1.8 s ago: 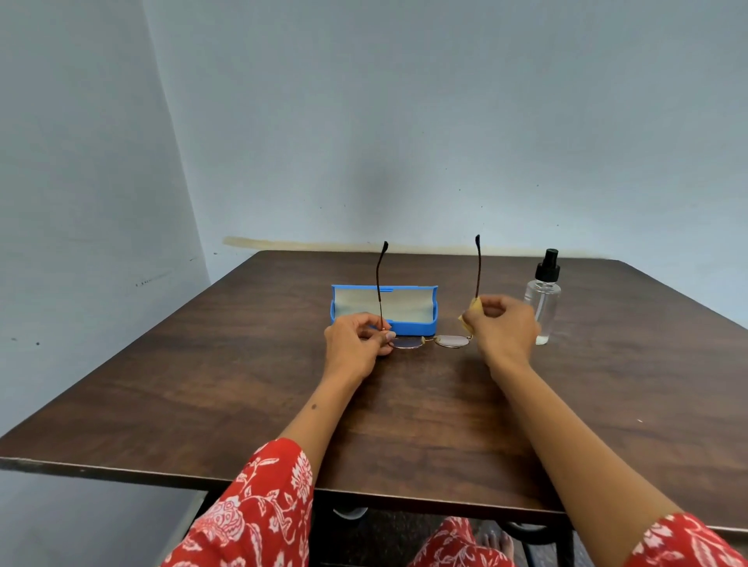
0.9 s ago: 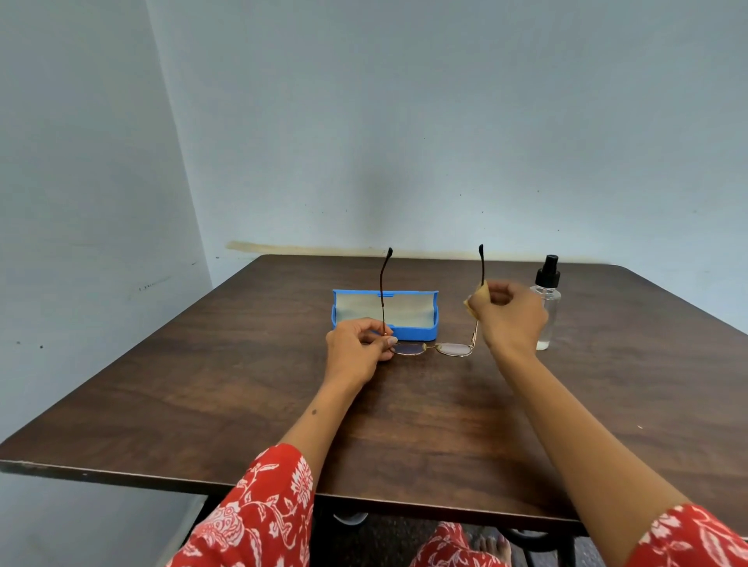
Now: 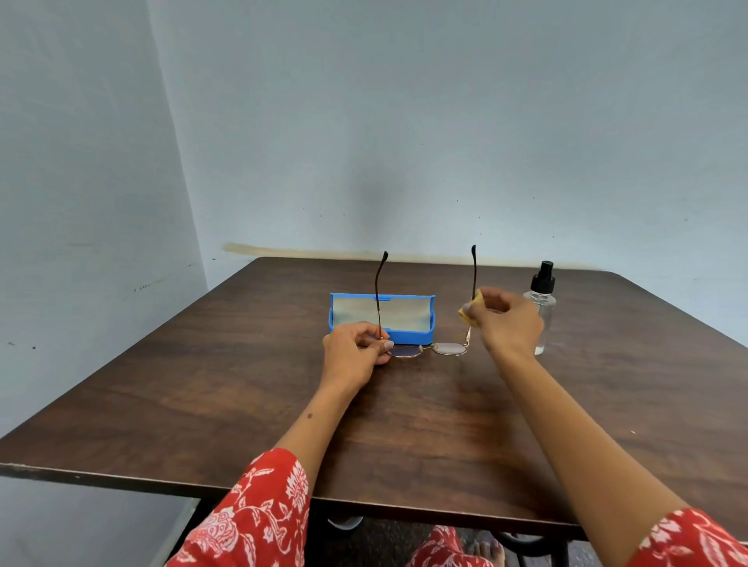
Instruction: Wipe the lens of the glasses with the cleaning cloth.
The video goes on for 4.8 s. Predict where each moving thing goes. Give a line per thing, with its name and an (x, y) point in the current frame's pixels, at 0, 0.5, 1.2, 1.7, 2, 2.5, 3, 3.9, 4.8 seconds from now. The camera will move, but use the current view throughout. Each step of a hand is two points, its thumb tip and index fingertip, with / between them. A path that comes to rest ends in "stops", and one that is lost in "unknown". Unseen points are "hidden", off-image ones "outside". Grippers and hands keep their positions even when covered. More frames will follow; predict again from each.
gold wire-frame glasses: (427, 346) (426, 346) (429, 349) (429, 347) (431, 350) (430, 350) (466, 351) (416, 357) (416, 355)
yellow cleaning cloth: (471, 309) (474, 289) (478, 276) (467, 328) (479, 286) (487, 239) (386, 324) (384, 297) (384, 284)
right hand: (468, 303)/(474, 292) (471, 283)/(477, 274) (479, 271)/(483, 260) (469, 318)/(472, 314) (482, 277)/(483, 272) (486, 237)/(489, 230) (383, 319)/(388, 308) (380, 292)/(383, 284) (381, 278)/(385, 269)

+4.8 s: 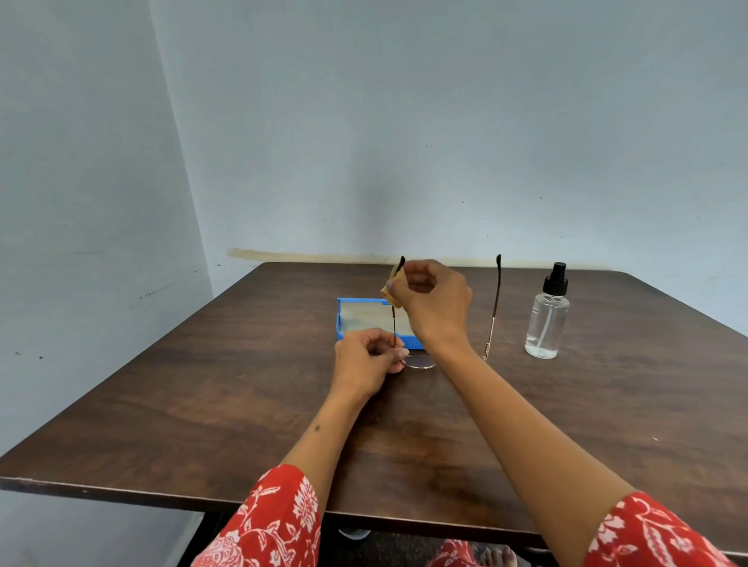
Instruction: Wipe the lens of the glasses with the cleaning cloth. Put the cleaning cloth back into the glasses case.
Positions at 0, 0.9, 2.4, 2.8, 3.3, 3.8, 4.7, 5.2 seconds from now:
gold wire-frame glasses: (427, 360) (423, 363) (425, 364) (444, 364) (452, 369) (512, 378) stops
yellow cleaning cloth: (394, 289) (391, 296) (394, 288) (424, 249) (492, 355) (548, 359) (468, 383) (443, 402)
left hand: (403, 351)/(402, 347) (400, 352)/(404, 347) (404, 353)/(405, 347) (406, 351)/(406, 347) (412, 357)/(411, 351) (469, 366)/(467, 363) (461, 379)/(461, 360) (438, 386)/(440, 363)
right hand: (390, 283)/(395, 273) (390, 289)/(394, 279) (391, 283)/(399, 272) (428, 236)/(430, 234) (487, 352)/(486, 346) (537, 347)/(540, 347) (483, 383)/(471, 342) (451, 386)/(450, 378)

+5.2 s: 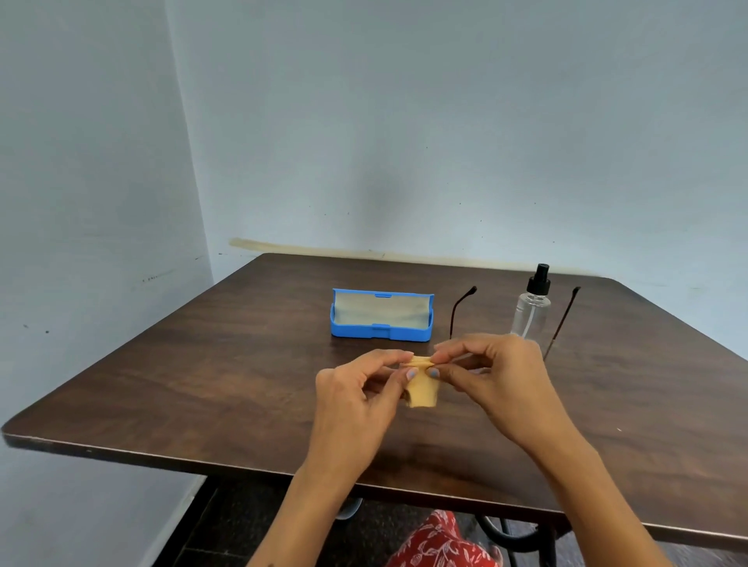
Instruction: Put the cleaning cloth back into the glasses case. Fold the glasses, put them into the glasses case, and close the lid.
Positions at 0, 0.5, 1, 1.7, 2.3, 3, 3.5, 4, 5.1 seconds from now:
gold wire-frame glasses: (555, 337) (555, 337) (555, 337) (555, 337) (555, 337) (555, 337) (555, 337) (555, 337) (485, 368)
yellow cleaning cloth: (422, 383) (382, 387) (338, 362) (364, 311) (371, 316) (368, 324) (361, 319) stops
blue glasses case: (382, 316) (382, 316) (382, 316) (382, 316) (374, 316) (369, 316) (361, 312) stops
left hand: (418, 369)/(420, 348) (381, 372)/(375, 370) (318, 363)/(319, 346) (341, 302)/(324, 299) (344, 305)/(338, 307) (330, 317)/(326, 309) (327, 313)/(322, 309) (408, 311)/(392, 307) (446, 353)/(460, 338)
right hand: (430, 370)/(429, 362) (390, 357)/(396, 357) (368, 361)/(363, 347) (409, 301)/(409, 308) (412, 304)/(411, 314) (406, 318)/(413, 311) (404, 307)/(406, 299) (458, 281)/(503, 245) (539, 364)/(524, 347)

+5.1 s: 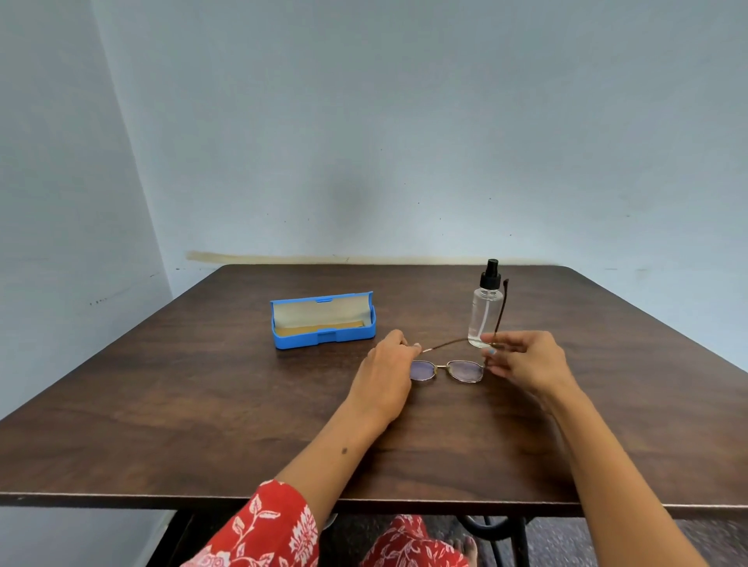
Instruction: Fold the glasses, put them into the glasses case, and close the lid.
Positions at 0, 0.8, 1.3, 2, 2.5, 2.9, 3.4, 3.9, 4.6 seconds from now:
gold wire-frame glasses: (442, 367) (442, 367) (383, 336) (322, 314) (318, 321) (324, 322) (324, 322) (324, 322) hidden
blue glasses case: (324, 321) (324, 321) (324, 321) (324, 321) (324, 321) (324, 321) (336, 321) (390, 331) (393, 333)
left hand: (407, 354)/(420, 338) (402, 370)/(405, 352) (337, 342)/(335, 333) (282, 321)/(282, 318) (278, 317)/(280, 315) (270, 321)/(276, 309) (286, 285)/(292, 296) (378, 302)/(344, 303) (381, 329)/(355, 309)
right hand: (497, 357)/(481, 342) (486, 356)/(468, 356) (431, 338)/(424, 333) (362, 315)/(362, 309) (361, 315)/(361, 314) (374, 299)/(376, 296) (369, 284)/(383, 290) (429, 306)/(435, 302) (409, 325)/(436, 309)

